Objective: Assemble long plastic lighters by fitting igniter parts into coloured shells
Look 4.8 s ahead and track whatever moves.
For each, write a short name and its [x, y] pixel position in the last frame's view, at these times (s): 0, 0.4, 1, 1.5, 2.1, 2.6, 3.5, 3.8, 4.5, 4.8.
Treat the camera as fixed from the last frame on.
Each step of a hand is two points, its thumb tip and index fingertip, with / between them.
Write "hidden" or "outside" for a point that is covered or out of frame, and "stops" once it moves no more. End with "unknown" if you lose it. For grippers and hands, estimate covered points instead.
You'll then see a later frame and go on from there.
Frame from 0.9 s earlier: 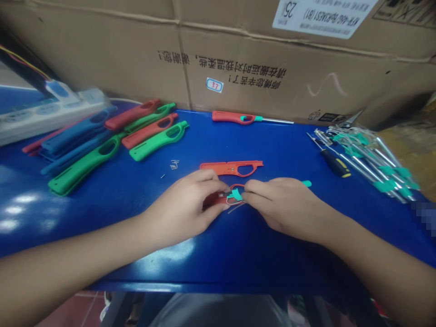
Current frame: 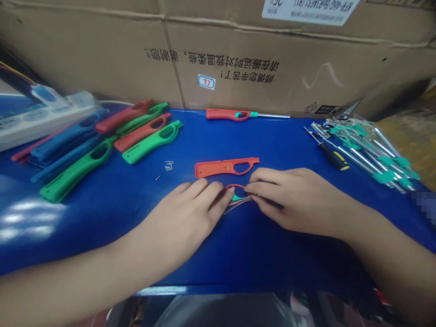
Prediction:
metal nozzle tube with green tip: [279, 184] [280, 184] [273, 183] [268, 182] [268, 178] [267, 177] [269, 178] [267, 177] [268, 178] [269, 188]
left hand: [210, 211]/[233, 192] [209, 212]/[233, 195] [214, 208]/[237, 189] [220, 209]/[236, 188] [219, 208]/[233, 189] [220, 208]/[232, 189] [220, 208]/[232, 190] [219, 208]/[231, 190] [220, 208]/[232, 189] [221, 205]/[237, 188]
right hand: [257, 198]/[248, 197] [251, 205]/[249, 204] [253, 202]/[254, 205] [255, 208]/[246, 205] [254, 209]/[244, 203] [254, 211]/[240, 200] [255, 211]/[243, 204] [254, 211]/[244, 205] [255, 212]/[248, 208] [267, 183]/[264, 189]

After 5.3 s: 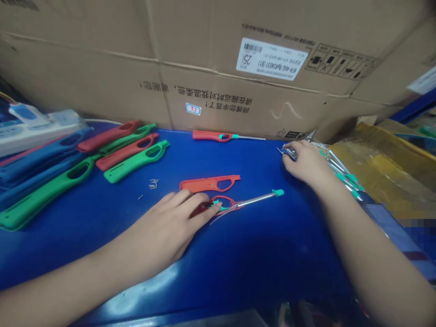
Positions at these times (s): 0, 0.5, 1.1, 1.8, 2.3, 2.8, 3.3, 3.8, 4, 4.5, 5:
metal nozzle tube with green tip: [258, 199] [264, 206] [266, 204] [269, 204] [268, 201] stops
clear gas cartridge with white valve: hidden hidden [280, 142] [197, 200] [198, 206] [198, 204] [196, 208] [197, 213] [197, 212] [198, 214] [199, 216]
left hand: [193, 221]/[220, 209] [201, 220]/[221, 208] [203, 216]/[218, 204] [207, 197]/[207, 201] [212, 210]/[208, 207] [212, 211]/[206, 207] [208, 211]/[215, 208] [212, 216]/[217, 209] [212, 216]/[218, 210] [212, 217]/[220, 211] [213, 220]/[220, 215]
right hand: [283, 155]/[281, 151] [287, 153]/[288, 150] [278, 148]/[279, 146] [223, 224]/[216, 215] [230, 217]/[216, 212] [227, 216]/[225, 221] [222, 207]/[222, 209] [221, 209]/[221, 211] [221, 208]/[221, 212] [220, 209]/[219, 214] [219, 210]/[219, 216]

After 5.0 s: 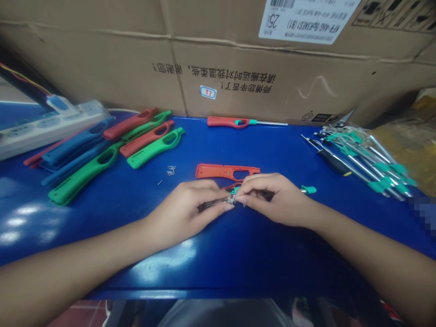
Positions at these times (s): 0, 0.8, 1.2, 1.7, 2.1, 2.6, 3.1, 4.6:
clear gas cartridge with white valve: [215, 203] [223, 199] [225, 199] stops
right hand: [236, 198]/[236, 204] [240, 189]/[240, 193] [239, 190]/[239, 195] [241, 189]/[242, 195] [238, 192]/[238, 196] [240, 191]/[240, 194] [239, 191]/[240, 196] [240, 193]/[240, 198]

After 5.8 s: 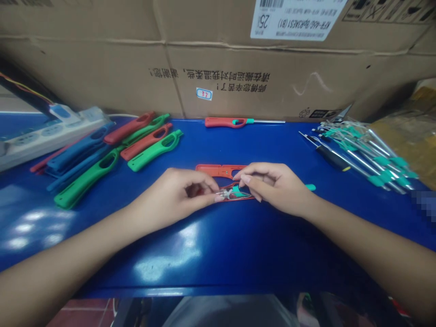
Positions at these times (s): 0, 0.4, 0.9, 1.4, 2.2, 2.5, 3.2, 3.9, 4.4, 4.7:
right hand: [239, 180]/[236, 182] [240, 181]/[236, 182] [239, 199]/[224, 192] [239, 201]/[225, 194] [238, 199]/[225, 189] [238, 199]/[226, 190] [240, 201]/[228, 196] [241, 204]/[228, 195] [243, 200]/[229, 190] [241, 207]/[227, 194]

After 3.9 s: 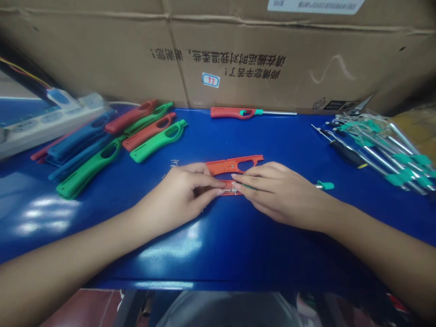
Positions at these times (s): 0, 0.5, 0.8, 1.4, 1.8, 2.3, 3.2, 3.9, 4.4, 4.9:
metal nozzle tube with green tip: [303, 186] [303, 186] [303, 186] [306, 186] [303, 186] [293, 190] [294, 188] [294, 189] [299, 185] [299, 183]
clear gas cartridge with white valve: [224, 191] [225, 191] [226, 192] [225, 190] [226, 190] [229, 196] [230, 198] [230, 197] [226, 200] [227, 206]
left hand: [223, 191]/[231, 187] [224, 192]/[231, 188] [225, 192]/[231, 188] [225, 193]/[231, 187] [225, 194]/[230, 189] [225, 198]/[231, 197] [227, 199]/[231, 197] [228, 198]/[227, 200] [228, 202]/[235, 198] [228, 210]/[237, 201]
right hand: [249, 200]/[234, 190] [251, 195]/[236, 185] [249, 203]/[233, 189] [253, 198]/[239, 193] [252, 193]/[241, 193] [249, 190]/[244, 188] [245, 188]/[238, 189] [249, 192]/[238, 189] [250, 191]/[238, 189] [252, 193]/[238, 191]

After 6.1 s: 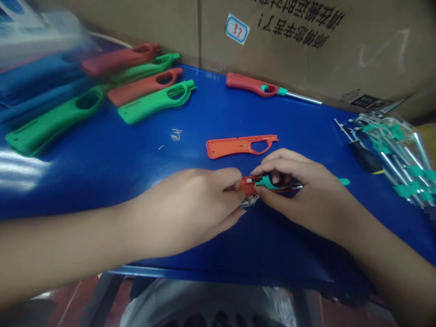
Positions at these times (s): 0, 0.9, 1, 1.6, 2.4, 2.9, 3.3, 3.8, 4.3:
red lighter shell half with green trigger: [245, 186] [246, 186] [246, 184] [252, 187] [255, 187] [254, 186] [262, 185] stops
metal nozzle tube with green tip: [303, 185] [316, 186] [316, 187] [319, 190] [323, 193] [311, 193] [314, 195] [318, 197] [314, 191]
right hand: [263, 187]/[254, 180] [277, 185]/[272, 181] [275, 189]/[272, 187] [274, 193]/[269, 199] [296, 196]/[303, 196] [285, 192]/[290, 197] [294, 189]/[292, 204] [286, 192]/[292, 204] [286, 187]/[292, 200]

